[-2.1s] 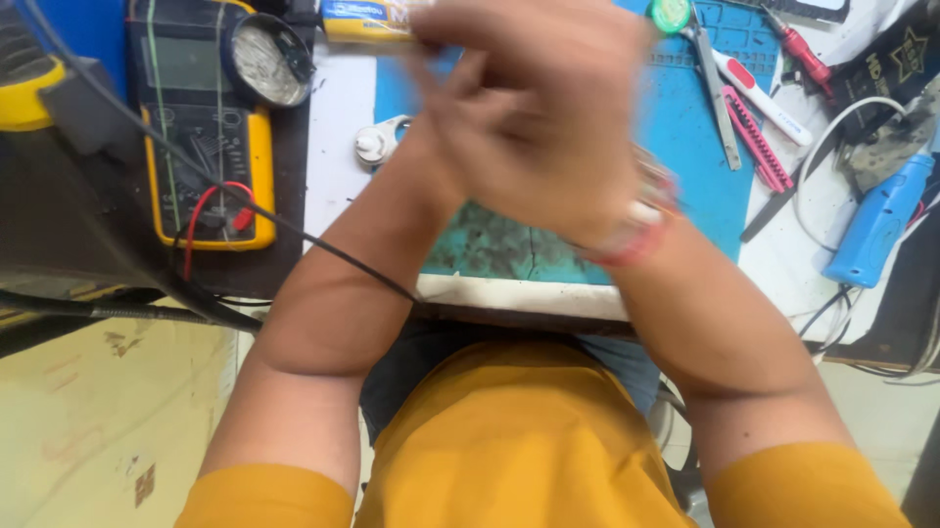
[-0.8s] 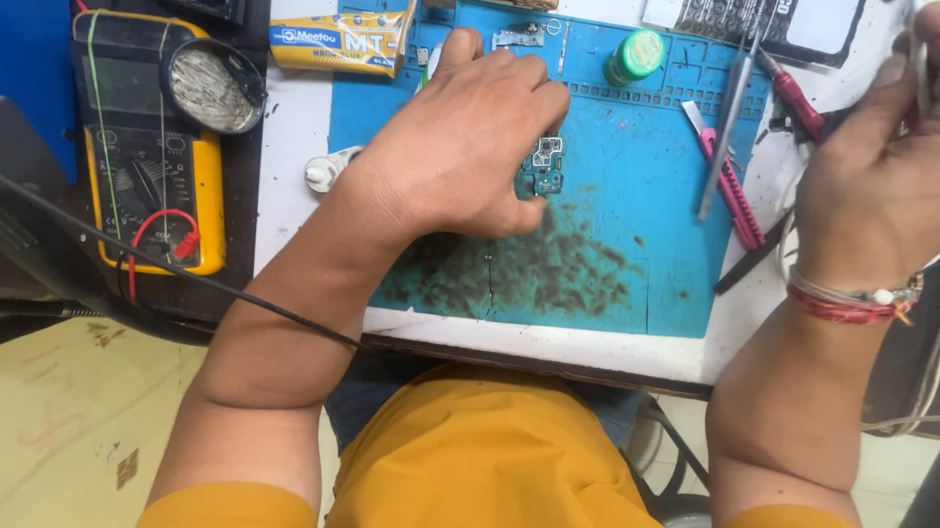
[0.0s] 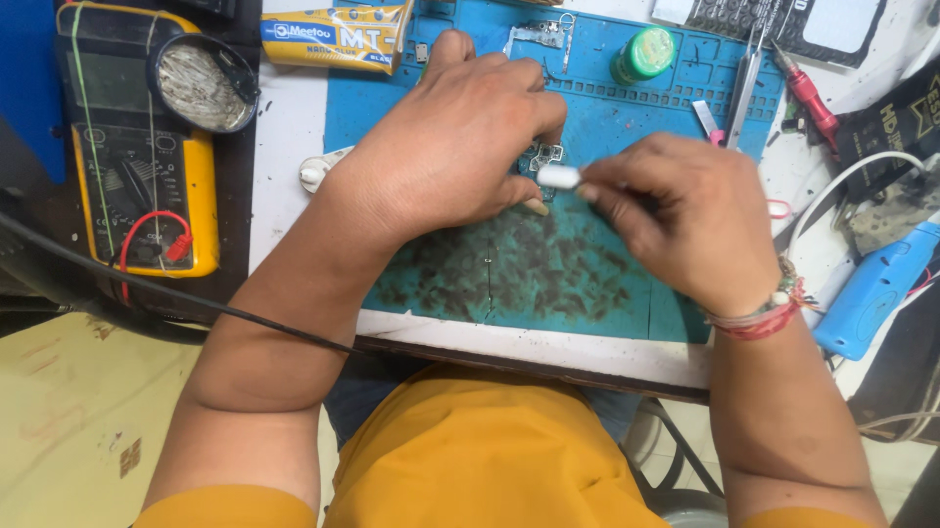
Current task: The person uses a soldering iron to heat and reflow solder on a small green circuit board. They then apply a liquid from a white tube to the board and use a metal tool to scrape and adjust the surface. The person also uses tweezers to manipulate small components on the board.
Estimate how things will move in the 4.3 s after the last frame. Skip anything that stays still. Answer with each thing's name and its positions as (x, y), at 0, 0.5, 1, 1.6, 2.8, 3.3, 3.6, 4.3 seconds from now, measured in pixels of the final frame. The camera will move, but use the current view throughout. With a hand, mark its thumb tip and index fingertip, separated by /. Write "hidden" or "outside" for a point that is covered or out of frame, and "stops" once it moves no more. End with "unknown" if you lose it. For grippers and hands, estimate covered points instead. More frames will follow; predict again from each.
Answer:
white and red toothbrush: (576, 179) (582, 196) (601, 159) (634, 133) (561, 190) (566, 178) (564, 203) (564, 192)
left hand: (533, 206)/(540, 145) (536, 207)/(541, 145) (535, 209)/(544, 144) (540, 203)/(544, 145) (523, 184)/(526, 146) (527, 184)/(530, 147) stops
right hand: (595, 191)/(602, 178) (596, 188)/(605, 179) (605, 178)/(616, 172) (640, 140)/(650, 133) (570, 205)/(573, 195) (580, 201)/(581, 192) (585, 199)/(586, 194) (578, 196)/(583, 187)

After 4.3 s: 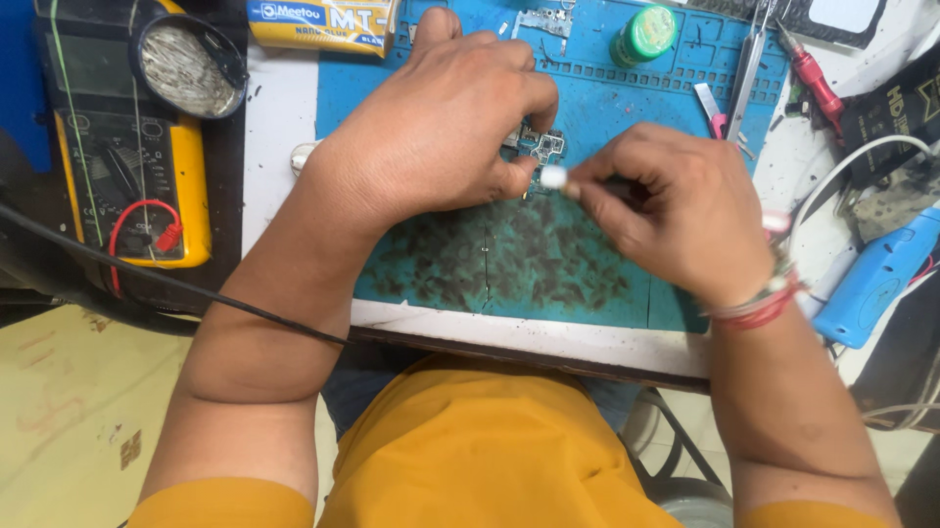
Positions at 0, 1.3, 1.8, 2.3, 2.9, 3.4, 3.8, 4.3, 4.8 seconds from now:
white and red toothbrush: (564, 179) (574, 166) (642, 132) (822, 56) (831, 137) stops
pink utility knife: (715, 117) (715, 117) (715, 117) (769, 139) (788, 134) (867, 35) (756, 107) (617, 172) (608, 176)
metal tweezers: (749, 70) (749, 70) (749, 70) (794, 53) (865, 60) (817, 89) stops
left hand: (525, 180)/(528, 136) (528, 169)/(530, 133) (528, 170)/(528, 136) (530, 168)/(532, 132) (524, 171)/(531, 128) (524, 167)/(530, 129) (523, 167)/(528, 128) (521, 200)/(531, 130) (521, 197)/(531, 128)
right hand: (578, 184)/(584, 175) (583, 183)/(590, 176) (667, 150)/(672, 144) (727, 132)/(749, 106) (778, 143)/(801, 119) (811, 111)/(828, 86) (785, 101)/(795, 76) (596, 177)/(594, 159) (585, 176)/(587, 169)

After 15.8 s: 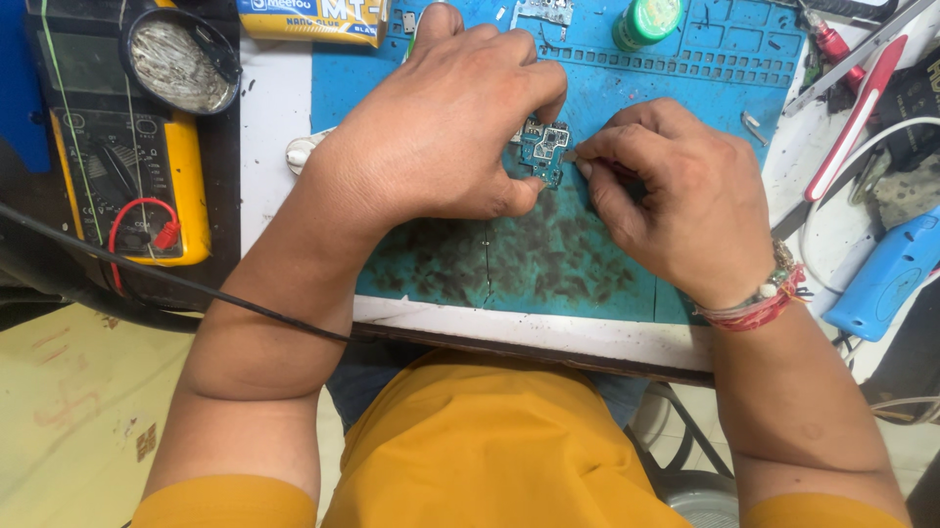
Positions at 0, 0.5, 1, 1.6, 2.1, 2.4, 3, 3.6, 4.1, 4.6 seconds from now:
pink utility knife: (617, 170) (617, 176) (619, 168) (618, 168) (619, 165) (619, 165) (619, 167) (618, 173) (631, 156) (656, 130)
left hand: (526, 193)/(535, 122) (526, 193)/(535, 122) (525, 194)/(535, 121) (525, 194)/(534, 122) (526, 194)/(534, 122) (528, 194)/(534, 123) (525, 193)/(535, 122) (525, 194)/(535, 121) (526, 192)/(533, 121) (543, 204)/(497, 91)
right hand: (590, 171)/(586, 157) (593, 175)/(584, 159) (594, 168)/(585, 155) (591, 169)/(585, 154) (590, 164)/(588, 149) (590, 164)/(588, 149) (590, 167)/(588, 152) (593, 172)/(587, 157) (605, 158)/(607, 150) (623, 120)/(638, 114)

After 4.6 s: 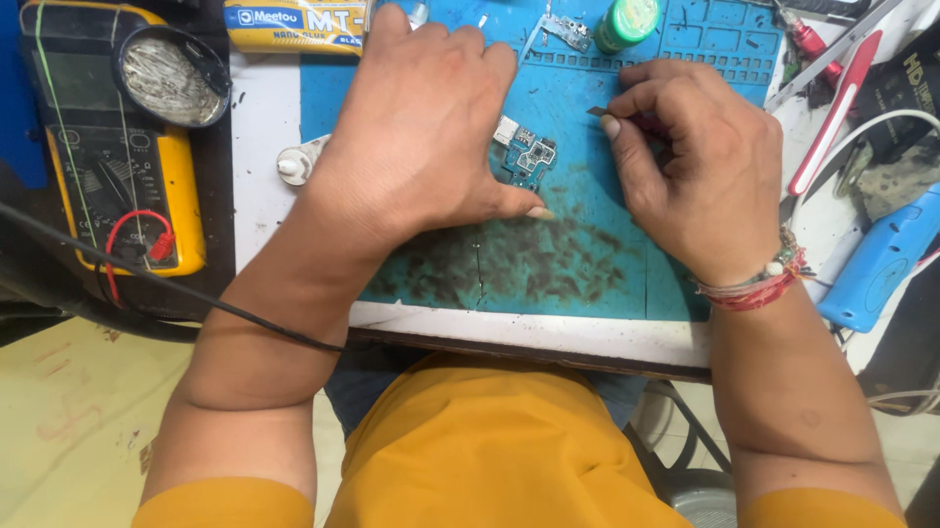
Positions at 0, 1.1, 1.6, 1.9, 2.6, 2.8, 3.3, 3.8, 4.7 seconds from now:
small green circuit board: (524, 154) (549, 155) (547, 142) stops
pink utility knife: (643, 129) (650, 139) (608, 141) (594, 154) stops
left hand: (534, 204)/(485, 93) (508, 172)/(513, 109) (526, 182)/(527, 108) stops
right hand: (610, 120)/(625, 114) (608, 126)/(631, 128) (588, 144)/(595, 139) (573, 150)/(572, 138) (573, 151)/(572, 143) stops

